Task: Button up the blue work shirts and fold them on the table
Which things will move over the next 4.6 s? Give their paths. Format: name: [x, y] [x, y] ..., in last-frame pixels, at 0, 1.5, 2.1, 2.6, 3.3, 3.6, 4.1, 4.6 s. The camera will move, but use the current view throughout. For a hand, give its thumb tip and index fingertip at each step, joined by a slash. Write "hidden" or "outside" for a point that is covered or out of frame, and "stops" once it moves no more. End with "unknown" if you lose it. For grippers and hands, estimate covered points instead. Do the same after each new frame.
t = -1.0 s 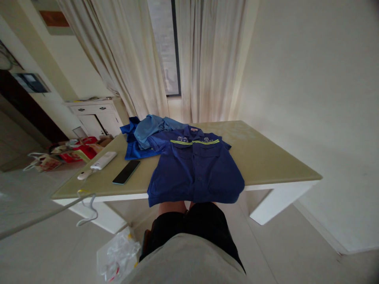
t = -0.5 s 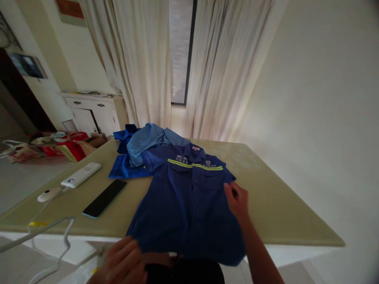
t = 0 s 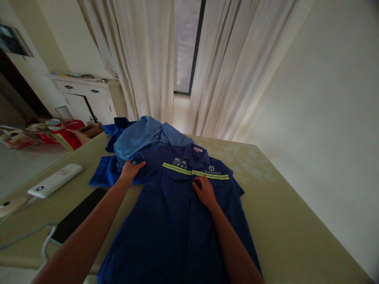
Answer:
left hand: [146, 163]/[142, 162] [224, 190]/[225, 179] [222, 190]/[222, 177] [222, 190]/[221, 177] [208, 171]/[214, 170] [196, 149]/[192, 144] [180, 164]/[187, 168] [184, 159]/[187, 155]
right hand: [194, 183]/[193, 182] [249, 180]/[243, 182] [232, 177]/[229, 174] [232, 178]/[233, 170] [219, 183]/[215, 177] [211, 182]/[214, 185] [213, 183]/[214, 183] [199, 169]/[202, 167]

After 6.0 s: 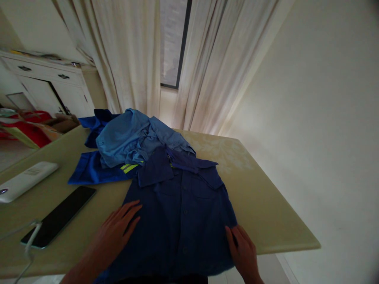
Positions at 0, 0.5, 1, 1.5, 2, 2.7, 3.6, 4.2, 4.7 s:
navy blue work shirt: [179, 204] [178, 216] [178, 189] [180, 172] [179, 222] [181, 211] [222, 171] [237, 155] [237, 156]
light blue work shirt with thin yellow stripe: [168, 136] [168, 136] [168, 136] [168, 136] [168, 136] [168, 136] [168, 136] [168, 136] [171, 151]
left hand: [133, 225]/[140, 211] outside/[100, 269] [127, 162]/[136, 160] [141, 181]/[137, 179] unknown
right hand: [225, 230]/[225, 236] [224, 265]/[226, 273] [252, 187]/[241, 182] [222, 186]/[227, 184] [232, 212]/[232, 206] [167, 249]/[168, 214] [200, 184]/[203, 176] [223, 171]/[225, 168] [224, 170]/[225, 171]

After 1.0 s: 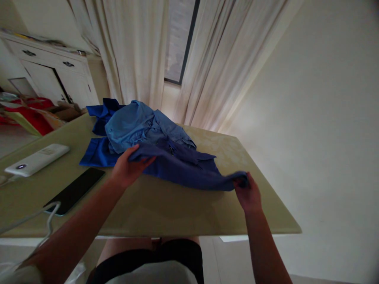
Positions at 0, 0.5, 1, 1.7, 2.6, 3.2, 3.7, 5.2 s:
navy blue work shirt: [184, 170] [183, 160] [179, 203] [185, 189] [221, 162] [236, 150] stops
light blue work shirt with thin yellow stripe: [170, 130] [170, 130] [170, 130] [170, 130] [170, 130] [170, 130] [175, 141] hidden
left hand: [137, 146]/[145, 146] [146, 166]/[142, 165] unknown
right hand: [247, 175]/[237, 173] [220, 176]/[224, 176] [227, 199]/[228, 195] [170, 222]/[171, 195] [200, 174]/[202, 167] [221, 164]/[223, 161] [223, 163]/[223, 164] [223, 164]/[223, 165]

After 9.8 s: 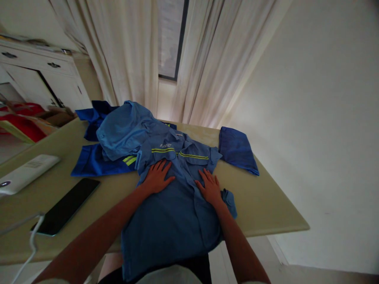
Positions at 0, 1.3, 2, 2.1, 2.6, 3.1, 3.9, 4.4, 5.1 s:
light blue work shirt with thin yellow stripe: [176, 193] [182, 184] stops
left hand: [174, 176]/[171, 162] [187, 158]/[186, 159] [187, 157]/[185, 159] [187, 157]/[185, 159] [187, 158]/[185, 159] [187, 158]/[186, 159] [187, 158]/[185, 159] [187, 159]/[187, 158] [191, 164]/[190, 159]
right hand: [198, 180]/[200, 171] [188, 164]/[188, 163] [187, 163]/[187, 163] [187, 163]/[187, 163] [187, 164]/[187, 163] [188, 163]/[188, 163] [189, 163]/[188, 163] [188, 163]/[186, 164] [194, 158]/[195, 160]

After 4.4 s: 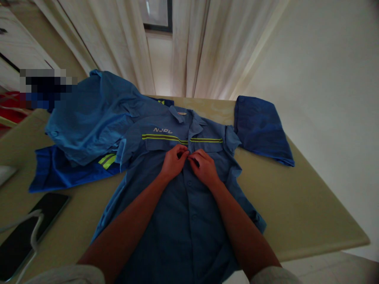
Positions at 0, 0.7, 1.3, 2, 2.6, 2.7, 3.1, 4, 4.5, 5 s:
light blue work shirt with thin yellow stripe: [184, 192] [185, 189] [185, 194] [184, 193] [184, 194] [184, 194] [183, 193] [176, 191] [173, 182] [174, 175]
left hand: [188, 152]/[188, 151] [194, 159]/[193, 151] [194, 159]/[191, 165] [194, 160]/[183, 167] [191, 157]/[187, 163] [191, 156]/[187, 163] [167, 144]/[167, 141] [129, 139]/[126, 143] [137, 133]/[139, 124] [179, 151]/[180, 142]
right hand: [190, 158]/[188, 159] [197, 153]/[200, 156] [190, 173]/[193, 167] [191, 179]/[192, 179] [189, 175]/[189, 177] [189, 174]/[190, 175] [188, 172]/[189, 165] [190, 171]/[188, 166] [184, 159]/[184, 149] [186, 193]/[190, 185]

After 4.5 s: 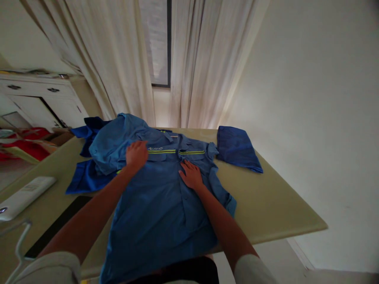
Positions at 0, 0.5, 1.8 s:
light blue work shirt with thin yellow stripe: [172, 189] [173, 182] [170, 180]
left hand: [148, 151]/[149, 145] [177, 164]/[177, 158] [185, 182]/[185, 184]
right hand: [180, 170]/[180, 163] [182, 194]/[185, 188] [186, 186]/[185, 188]

